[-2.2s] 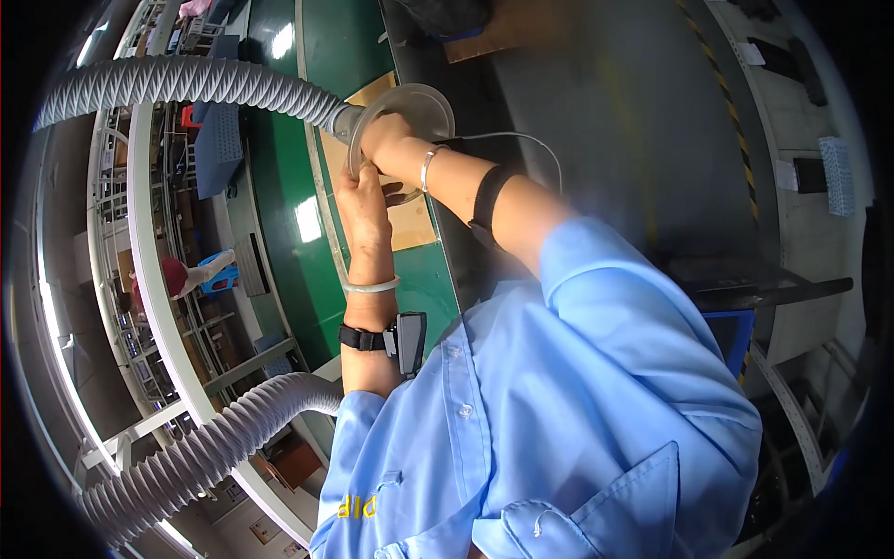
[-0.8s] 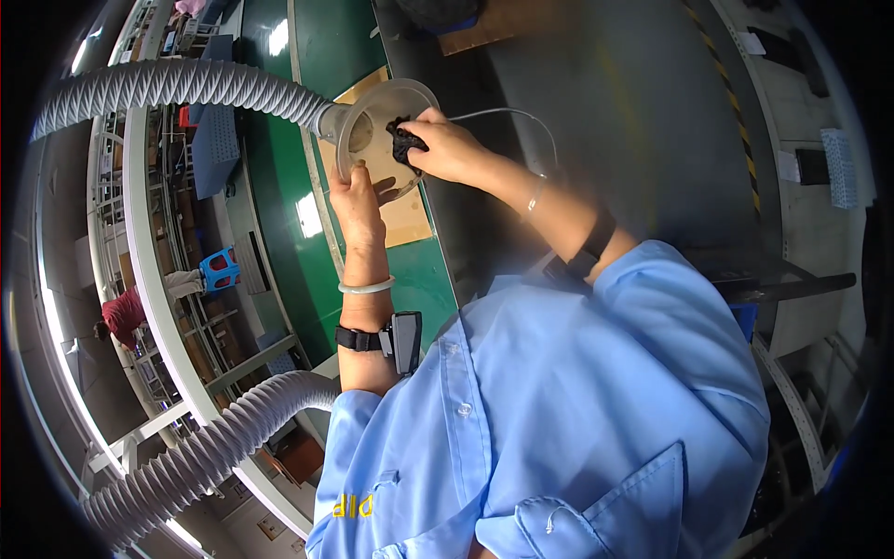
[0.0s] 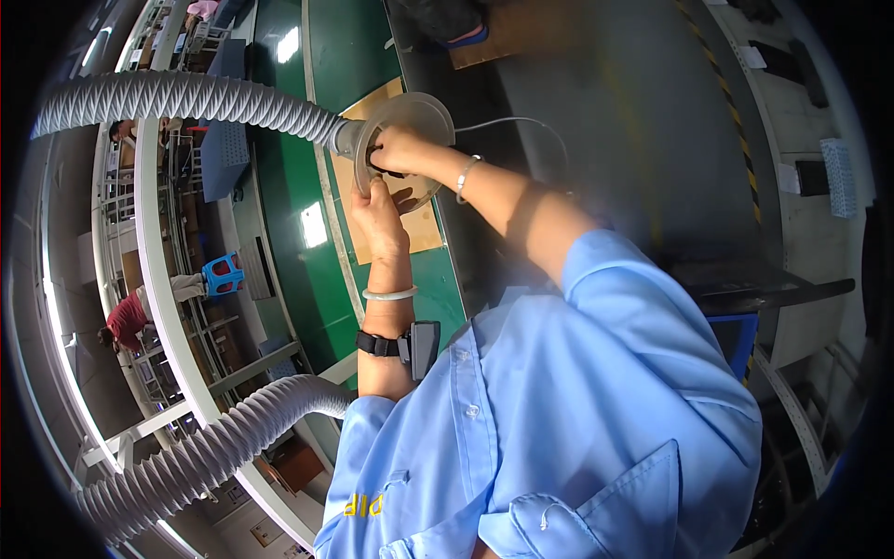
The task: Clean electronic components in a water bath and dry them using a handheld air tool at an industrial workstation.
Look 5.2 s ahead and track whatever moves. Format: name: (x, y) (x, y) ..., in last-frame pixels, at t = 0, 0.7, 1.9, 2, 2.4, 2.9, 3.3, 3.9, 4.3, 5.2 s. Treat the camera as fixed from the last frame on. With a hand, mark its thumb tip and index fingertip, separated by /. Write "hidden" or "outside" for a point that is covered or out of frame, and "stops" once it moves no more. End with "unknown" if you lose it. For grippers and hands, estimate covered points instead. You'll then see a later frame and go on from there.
translucent funnel hood on a ribbed hose: (388, 143) (378, 149) (322, 178) (327, 186) (370, 208) (376, 209) (355, 178) (355, 178) (355, 178) hidden
black cleaning cloth: (387, 168) (389, 191) (565, 183) (582, 183) (552, 198) (538, 204) (543, 167) (697, 154) (759, 343) (720, 367)
left hand: (381, 178)/(377, 164) (365, 179)/(367, 169) (296, 198)/(301, 192) (304, 208)/(307, 205) (342, 220)/(336, 215) (338, 240)/(329, 223) (345, 211)/(343, 189) (479, 94)/(493, 81) (670, 89)/(684, 88) (743, 337)/(744, 332)
right hand: (378, 155)/(386, 160) (384, 184)/(383, 190) (570, 178)/(561, 170) (589, 181)/(584, 174) (554, 193)/(545, 188) (537, 202)/(526, 196) (563, 157)/(555, 161) (725, 173)/(718, 157) (772, 380)/(780, 366) (696, 386)/(701, 387)

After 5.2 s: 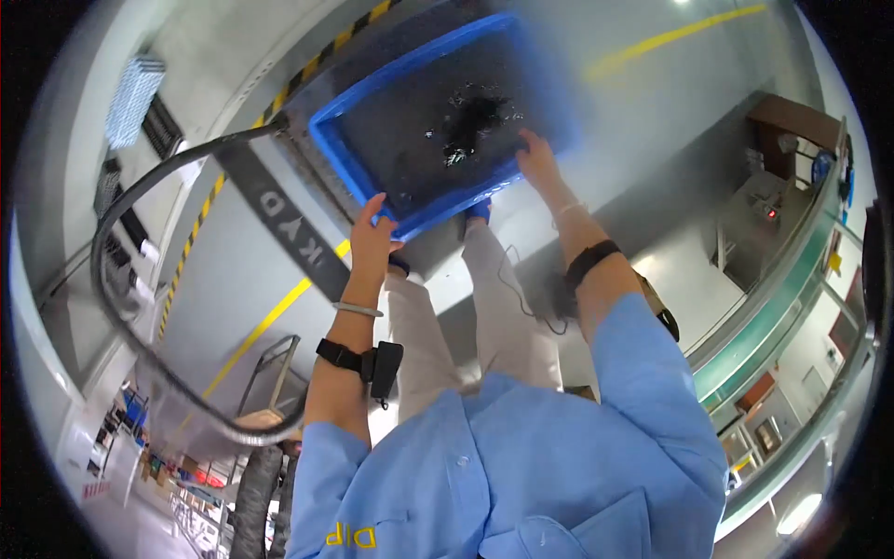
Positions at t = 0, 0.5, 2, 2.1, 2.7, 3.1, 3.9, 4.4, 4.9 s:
black cleaning cloth: (475, 120) (493, 101) (449, 138) (445, 147) (421, 163) (424, 155) (444, 143) (427, 145) (431, 131)
left hand: (387, 215)/(385, 196) (481, 141)/(481, 124) (434, 159)/(431, 144) (437, 171)/(435, 159) (406, 155)/(416, 151) (407, 162)/(408, 159) (419, 141)/(429, 148) (406, 124)/(420, 133) (422, 102)/(412, 91)
right hand: (518, 152)/(519, 130) (502, 114)/(505, 95) (466, 151)/(467, 137) (473, 156)/(472, 145) (420, 200)/(421, 189) (440, 148)/(446, 141) (450, 132)/(455, 128) (429, 138)/(433, 134) (434, 93)/(419, 98)

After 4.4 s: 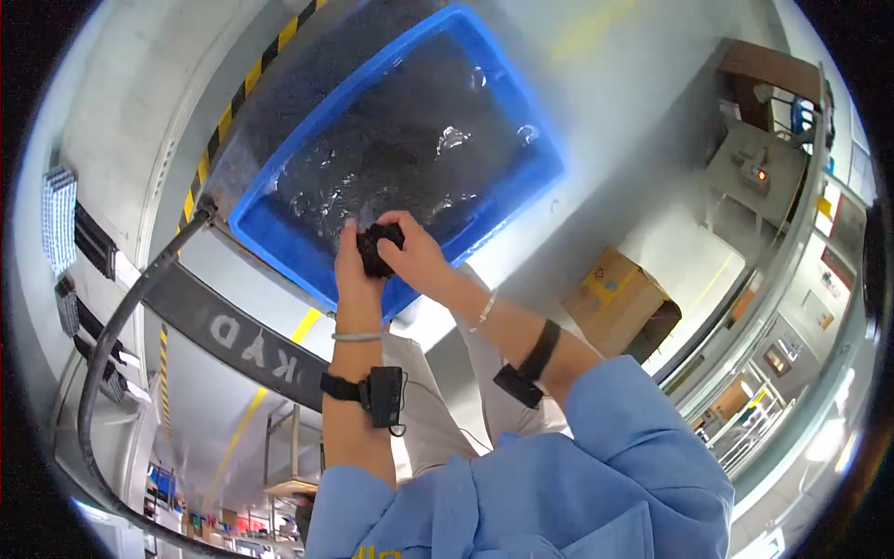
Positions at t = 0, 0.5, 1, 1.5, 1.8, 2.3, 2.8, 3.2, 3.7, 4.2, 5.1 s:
black cleaning cloth: (379, 249) (377, 256) (339, 288) (338, 277) (362, 311) (414, 376) (475, 444) (456, 434) (433, 421) (346, 523) (489, 536)
left hand: (346, 222)/(366, 223) (356, 211)/(340, 191) (303, 262)/(346, 237) (373, 272)/(382, 269) (380, 239)/(375, 233) (388, 240)/(375, 213) (518, 430)/(517, 397) (500, 348)/(482, 328) (424, 482)/(438, 425) (286, 536)/(254, 508) (461, 556)/(439, 551)
right hand: (379, 244)/(381, 232) (369, 224)/(351, 225) (321, 249)/(306, 229) (293, 254)/(274, 247) (307, 195)/(297, 198) (328, 195)/(317, 195) (393, 461)/(368, 474) (338, 327)/(313, 332) (415, 371)/(379, 381) (369, 555)/(328, 541) (493, 552)/(466, 546)

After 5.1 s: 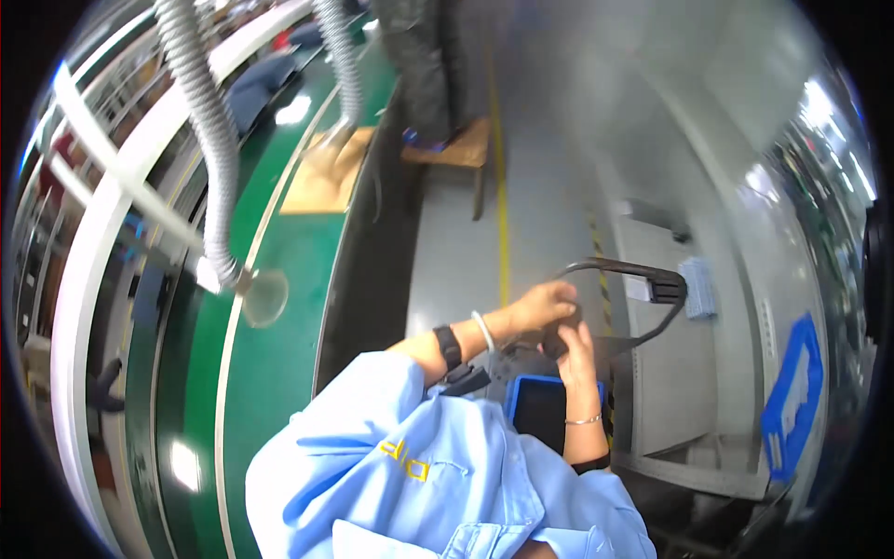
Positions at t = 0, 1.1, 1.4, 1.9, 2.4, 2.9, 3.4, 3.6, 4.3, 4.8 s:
translucent funnel hood on a ribbed hose: (326, 154) (326, 154) (331, 156) (332, 145) (338, 157) (329, 161) (317, 153) (310, 160) (301, 147) (310, 134)
black cleaning cloth: (559, 333) (447, 213) (373, 160) (296, 171) (299, 171) (366, 197) (299, 175) (322, 193) (303, 178) hidden
left hand: (567, 308)/(569, 298) (321, 179)/(309, 182) (327, 183)/(316, 184) (332, 188)/(327, 186) (344, 194)/(342, 188) (334, 193)/(330, 189) (294, 181)/(302, 177) (283, 182)/(295, 180) (275, 163)/(286, 163) (275, 152)/(284, 153)
right hand: (562, 327)/(562, 314) (447, 205)/(460, 201) (378, 164)/(380, 150) (302, 166)/(300, 162) (309, 170)/(305, 168) (372, 193)/(365, 193) (310, 186)/(301, 172) (329, 197)/(324, 186) (300, 178)/(301, 176) (254, 150)/(253, 149)

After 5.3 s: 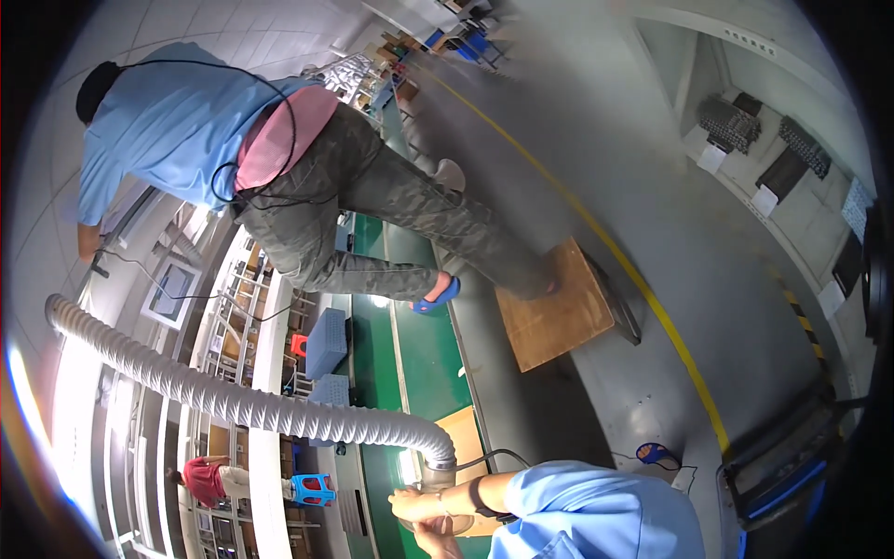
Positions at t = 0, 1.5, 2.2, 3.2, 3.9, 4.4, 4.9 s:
translucent funnel hood on a ribbed hose: (437, 493) (480, 500) (479, 477) (561, 458) (556, 456) (553, 455) (541, 442)
black cleaning cloth: hidden (514, 500) (479, 505) (549, 458) (542, 460) (537, 462) (528, 451)
left hand: (417, 519)/(428, 516) (464, 525)/(470, 518) (467, 513)/(476, 497) (566, 515)/(576, 508) (609, 522)/(607, 518) (613, 545)/(606, 548) (650, 556)/(655, 552)
right hand: (409, 513)/(406, 509) (508, 503)/(502, 496) (485, 516)/(473, 496) (554, 459)/(531, 462) unknown

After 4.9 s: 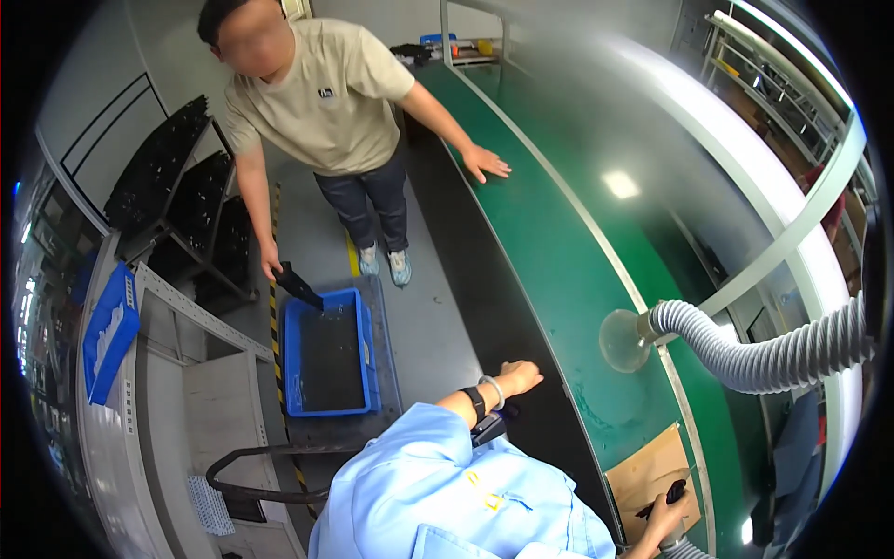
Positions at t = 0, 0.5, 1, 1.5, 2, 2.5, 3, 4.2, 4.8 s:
translucent funnel hood on a ribbed hose: (664, 503) (663, 490) (661, 489) (659, 486) (666, 489) (682, 504) (700, 503) (706, 507) (705, 509)
black cleaning cloth: (675, 492) (671, 480) (670, 480) (670, 474) (670, 469) (686, 481) hidden (729, 510) (725, 508)
left hand: (541, 378)/(535, 378) (468, 363)/(474, 351) (487, 348)/(490, 328) (488, 337)/(496, 318) (509, 319)/(512, 298) (691, 414)/(720, 393) unknown
right hand: (666, 496)/(682, 490) (663, 484)/(679, 478) (661, 483)/(679, 477) (661, 480)/(679, 473) (662, 479)/(679, 473) (676, 486)/(694, 483) (693, 465)/(717, 461) (719, 516)/(740, 499) (717, 514)/(733, 498)

